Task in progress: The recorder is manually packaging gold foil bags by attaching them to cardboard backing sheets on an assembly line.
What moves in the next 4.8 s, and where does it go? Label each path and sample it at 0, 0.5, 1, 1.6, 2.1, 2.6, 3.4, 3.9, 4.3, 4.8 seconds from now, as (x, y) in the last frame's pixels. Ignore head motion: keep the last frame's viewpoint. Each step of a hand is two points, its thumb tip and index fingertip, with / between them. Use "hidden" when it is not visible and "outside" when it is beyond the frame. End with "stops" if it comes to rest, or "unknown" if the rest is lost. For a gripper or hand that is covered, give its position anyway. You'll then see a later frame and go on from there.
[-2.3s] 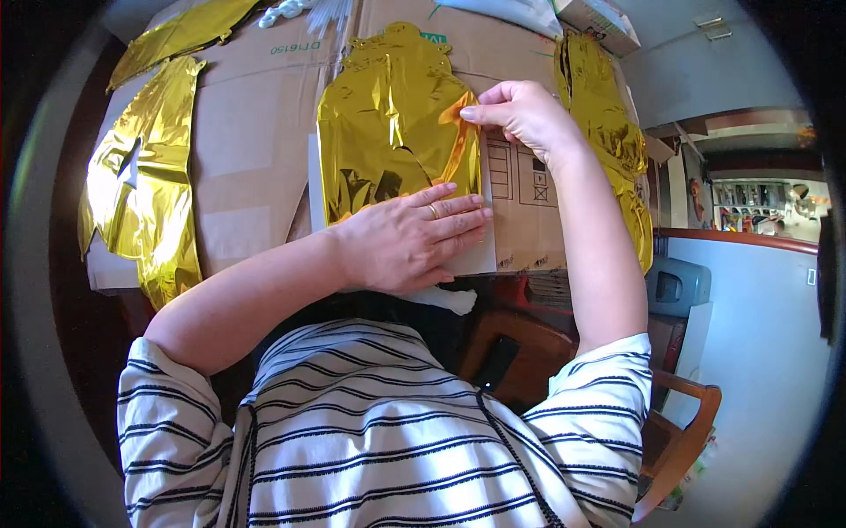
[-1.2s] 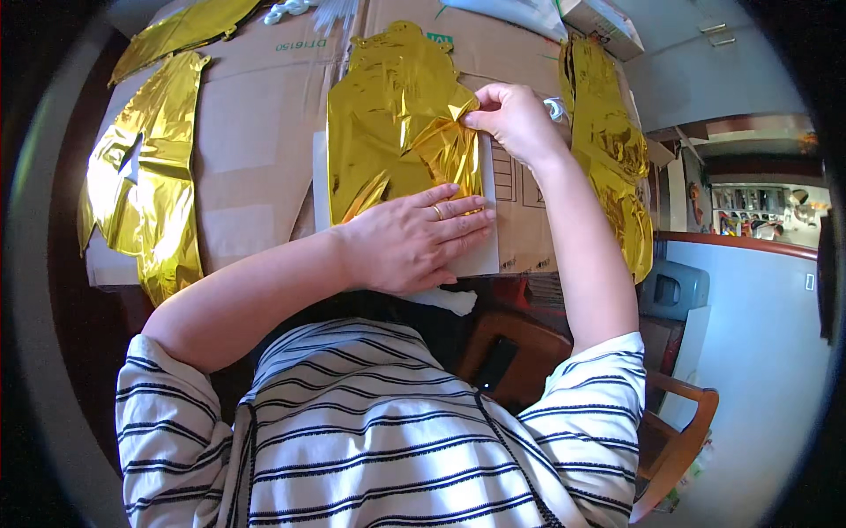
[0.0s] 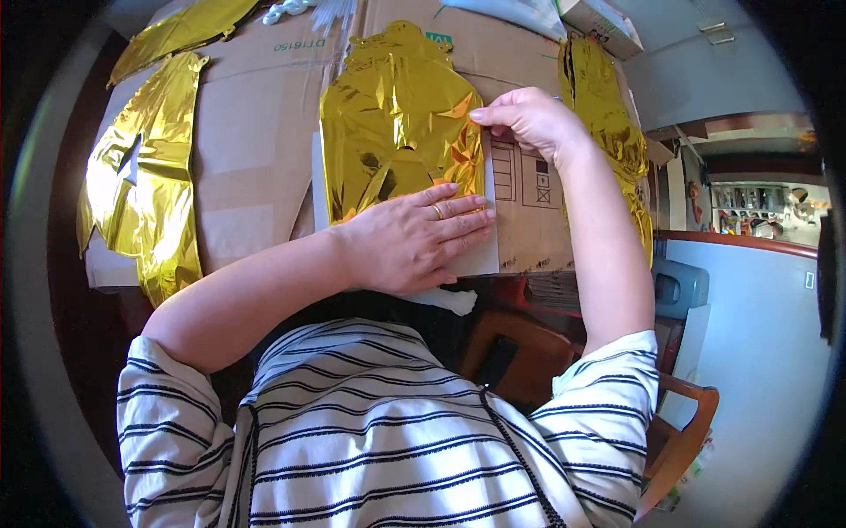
left hand: (449, 278)/(487, 227) (450, 279)/(488, 228) (451, 279)/(491, 232) (447, 283)/(493, 249) (435, 248)/(469, 231) (428, 253)/(469, 236) (441, 257)/(467, 232) (447, 160)/(479, 144) (422, 83)/(449, 61) (313, 202)/(314, 156)
right hand: (468, 113)/(480, 122) (465, 114)/(479, 120) (464, 113)/(469, 116) (467, 112)/(472, 117) (460, 111)/(470, 119) (464, 116)/(471, 117) (483, 248)/(484, 223) (482, 251)/(485, 225) (483, 250)/(485, 225) (507, 215)/(510, 203)

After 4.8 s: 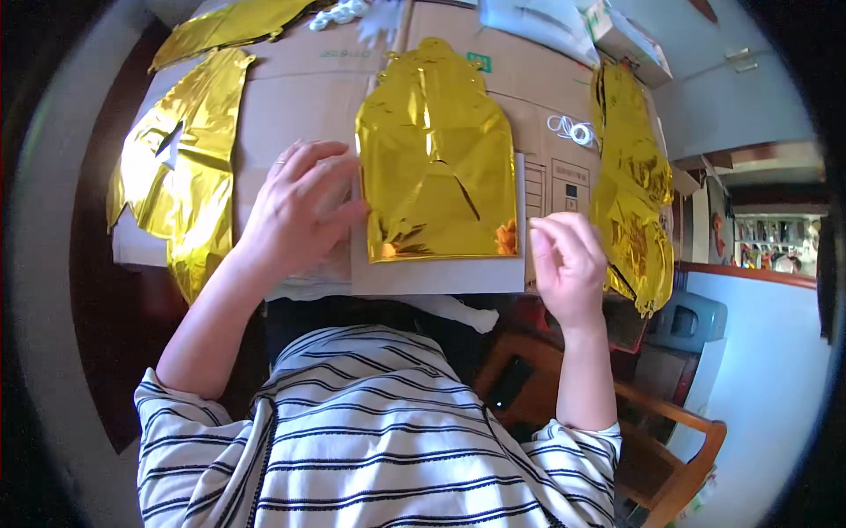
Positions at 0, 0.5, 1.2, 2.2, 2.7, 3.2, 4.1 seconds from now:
left hand: (351, 205)/(356, 162) (368, 215)/(372, 167) (376, 224)/(391, 160) (372, 236)/(383, 166) (368, 255)/(379, 236) (469, 268)/(508, 248) (379, 235)/(390, 205)
right hand: (535, 235)/(538, 223) (478, 232)/(488, 184) (520, 230)/(536, 197) (488, 236)/(495, 195) (518, 267)/(523, 254) (479, 294)/(486, 272) (475, 299)/(484, 268)

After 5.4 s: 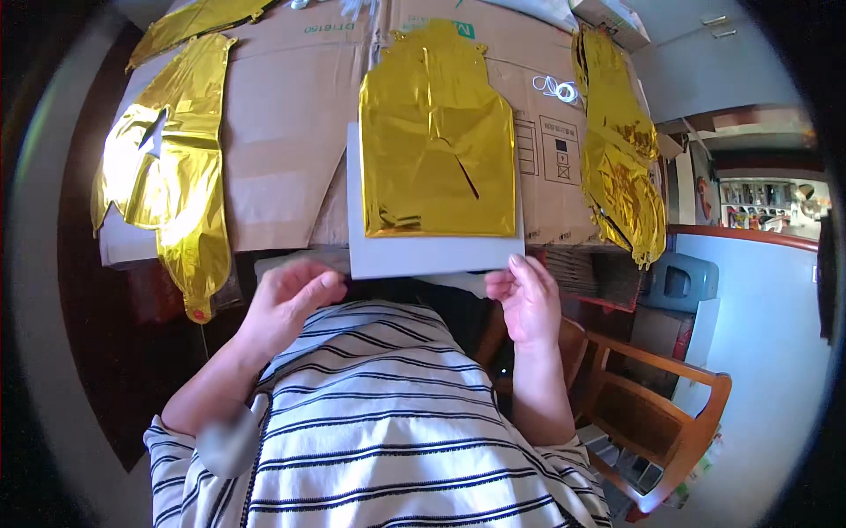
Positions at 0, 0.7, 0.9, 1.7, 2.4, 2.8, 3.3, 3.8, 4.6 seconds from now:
gold foil letter balloon: (436, 140) (431, 229) (427, 238) (411, 259) (405, 278) (401, 275) (403, 280) (405, 282) (405, 304)
white cardboard backing card: (435, 199) (426, 296) (422, 304) (406, 319) (396, 330) (398, 330) (398, 330) (399, 332) (399, 337)
left hand: (326, 272)/(337, 273) (372, 294)/(379, 269) (354, 266)/(367, 256) (347, 267)/(345, 250) (334, 279)/(342, 248) (333, 279)/(343, 258) (333, 278)/(339, 246) (334, 286)/(341, 248) (341, 302)/(347, 262)
right hand: (516, 257)/(502, 263) (516, 256)/(502, 250) (502, 265)/(494, 266) (488, 270)/(482, 263) (489, 291)/(509, 238) (487, 295)/(483, 264) (481, 295)/(481, 264) (489, 295)/(491, 254) (491, 307)/(493, 288)

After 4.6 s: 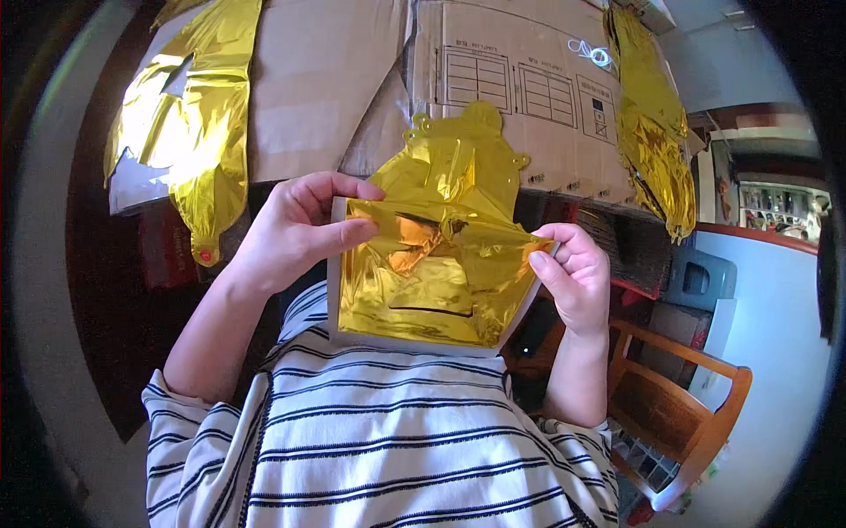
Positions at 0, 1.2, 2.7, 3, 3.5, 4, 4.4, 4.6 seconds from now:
gold foil letter balloon: (440, 244) (428, 277) (437, 263) (439, 261) (503, 127) (509, 113) (513, 117) (515, 120)
white cardboard backing card: (431, 282) (424, 293) (432, 278) (433, 276) (499, 152) (508, 132) (506, 136) (504, 138)
left hand: (368, 236)/(377, 197) (376, 231)/(376, 220) (385, 226)/(384, 180) (382, 228)/(382, 174) (448, 78)/(426, 31) (450, 71)/(422, 33) (507, 117)/(492, 52) (511, 125)/(491, 57)
right hand: (532, 256)/(534, 235) (518, 251)/(511, 250) (512, 257)/(501, 246) (516, 255)/(505, 241) (569, 120)/(564, 123) (567, 107)/(563, 112) (566, 105)/(560, 111) (568, 109)/(571, 119)

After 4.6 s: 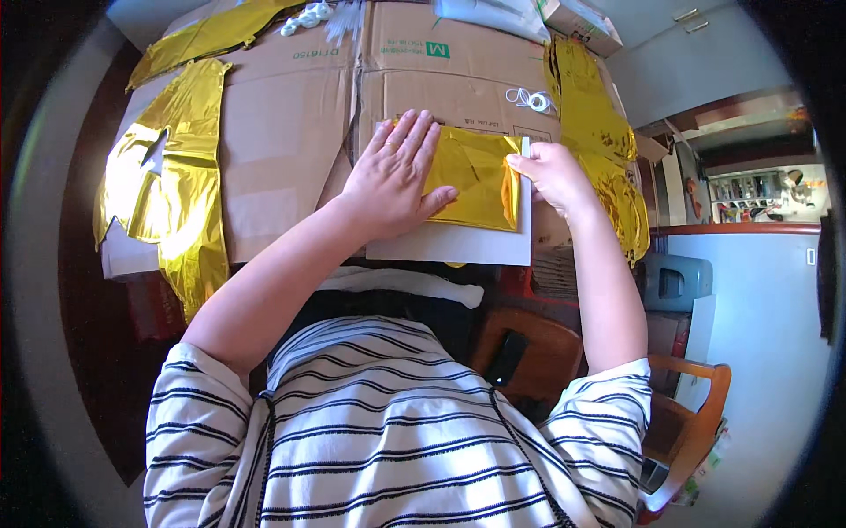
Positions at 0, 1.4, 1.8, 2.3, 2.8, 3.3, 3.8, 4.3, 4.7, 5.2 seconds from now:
white cardboard backing card: (449, 195) (446, 195) (446, 195) (446, 195) (446, 195) (449, 197) (513, 239) (628, 136) (526, 100) (471, 147)
left hand: (450, 189)/(429, 124) (472, 190)/(450, 115) (448, 190)/(436, 122) stops
right hand: (507, 160)/(512, 167) (466, 188)/(498, 138) (469, 185)/(498, 137) (467, 187)/(496, 138) (555, 216)/(557, 219) (515, 244)/(499, 251) (577, 278)/(566, 274) (647, 214)/(645, 208) (569, 162)/(567, 163) (528, 200)/(525, 209)

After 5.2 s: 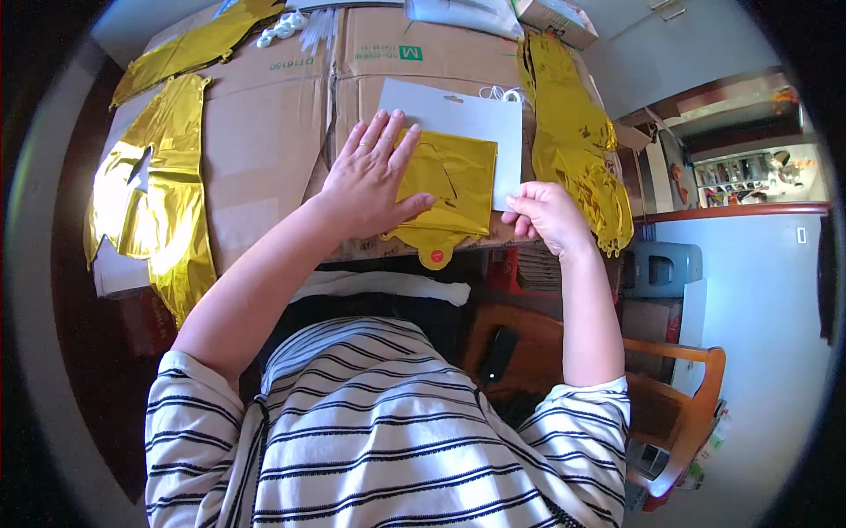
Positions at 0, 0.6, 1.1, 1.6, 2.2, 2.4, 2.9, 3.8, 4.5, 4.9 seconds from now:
gold foil letter balloon: (433, 190) (437, 203) (421, 208) (419, 209) (424, 213) (427, 208) (430, 205) (432, 197) stops
white cardboard backing card: (448, 148) (443, 171) (437, 179) (436, 181) (432, 185) (427, 189) stops
right hand: (508, 197)/(505, 206) (505, 223)/(505, 235) (507, 228)/(506, 242) (505, 227)/(505, 241) (504, 234)/(504, 249) (504, 240)/(502, 255) (530, 203)/(533, 203) (504, 152)/(502, 147) (461, 190)/(476, 150) (457, 190)/(474, 145)

